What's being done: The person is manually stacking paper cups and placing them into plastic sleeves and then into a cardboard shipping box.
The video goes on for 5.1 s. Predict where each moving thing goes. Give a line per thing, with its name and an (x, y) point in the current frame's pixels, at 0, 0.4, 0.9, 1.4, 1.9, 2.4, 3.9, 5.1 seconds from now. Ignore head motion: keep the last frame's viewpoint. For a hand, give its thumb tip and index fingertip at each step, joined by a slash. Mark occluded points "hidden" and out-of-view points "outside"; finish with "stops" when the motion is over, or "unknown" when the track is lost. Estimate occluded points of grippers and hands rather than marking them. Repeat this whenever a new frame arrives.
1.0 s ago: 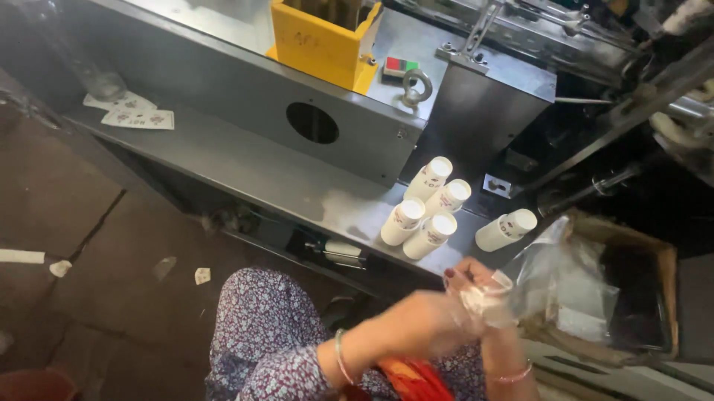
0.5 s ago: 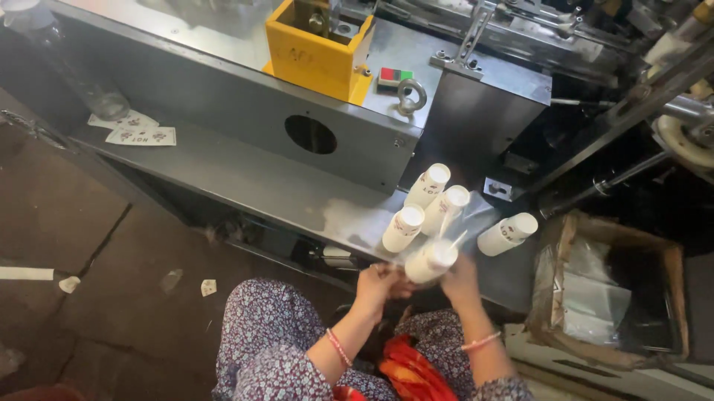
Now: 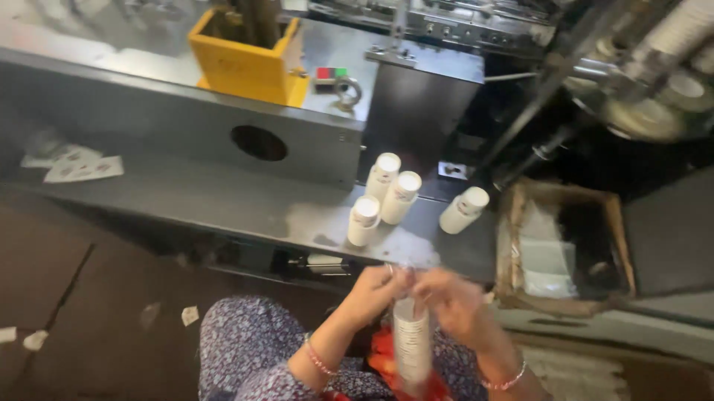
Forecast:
stack of white paper cups: (412, 343) (432, 352) hidden hidden hidden hidden hidden hidden
stack of white paper cups: (400, 197) (400, 197) (400, 197) (400, 197) (400, 197) (388, 235) (393, 226) (419, 356)
clear plastic sleeve: (412, 332) (434, 347) hidden hidden hidden hidden hidden hidden
clear plastic sleeve: hidden hidden (541, 227) (523, 258) (409, 317) (390, 348) (467, 177) (420, 351)
left hand: (407, 276)/(413, 273) (440, 330)/(440, 318) (428, 300)/(425, 302) (430, 281)/(433, 285) (395, 265)/(389, 278) (393, 312)/(390, 309) (381, 228)/(385, 226) (439, 333)/(439, 319)
right hand: (431, 296)/(423, 289) (454, 356)/(468, 342) (543, 224)/(543, 219) (536, 267)/(533, 255) (421, 278)/(420, 276) (399, 235)/(406, 218) (414, 204)/(409, 203) (447, 357)/(459, 340)

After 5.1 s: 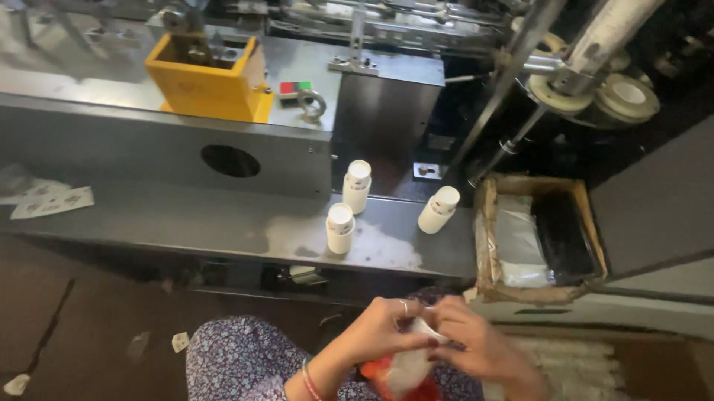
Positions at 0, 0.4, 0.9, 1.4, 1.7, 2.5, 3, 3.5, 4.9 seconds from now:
stack of white paper cups: (357, 186) (357, 186) (357, 186) (357, 186) (357, 186) (364, 239) (365, 238) (365, 238) (419, 350)
clear plastic sleeve: hidden hidden (531, 229) (467, 317) (432, 339) (392, 350) (407, 318) (421, 326) (426, 323)
left hand: (426, 333)/(426, 319) (413, 302)/(417, 301) (402, 299)/(406, 301) (457, 279)/(463, 278) (415, 273)/(404, 280) (380, 328)/(383, 325) (383, 295)/(388, 273) (405, 326)/(397, 326) (423, 346)/(421, 318)
right hand: (436, 356)/(447, 337) (536, 276)/(530, 271) (527, 243)/(524, 232) (484, 311)/(477, 314) (436, 320)/(435, 323) (372, 241)/(381, 222) (405, 303)/(401, 296) (395, 291)/(398, 292) (442, 280)/(443, 277)

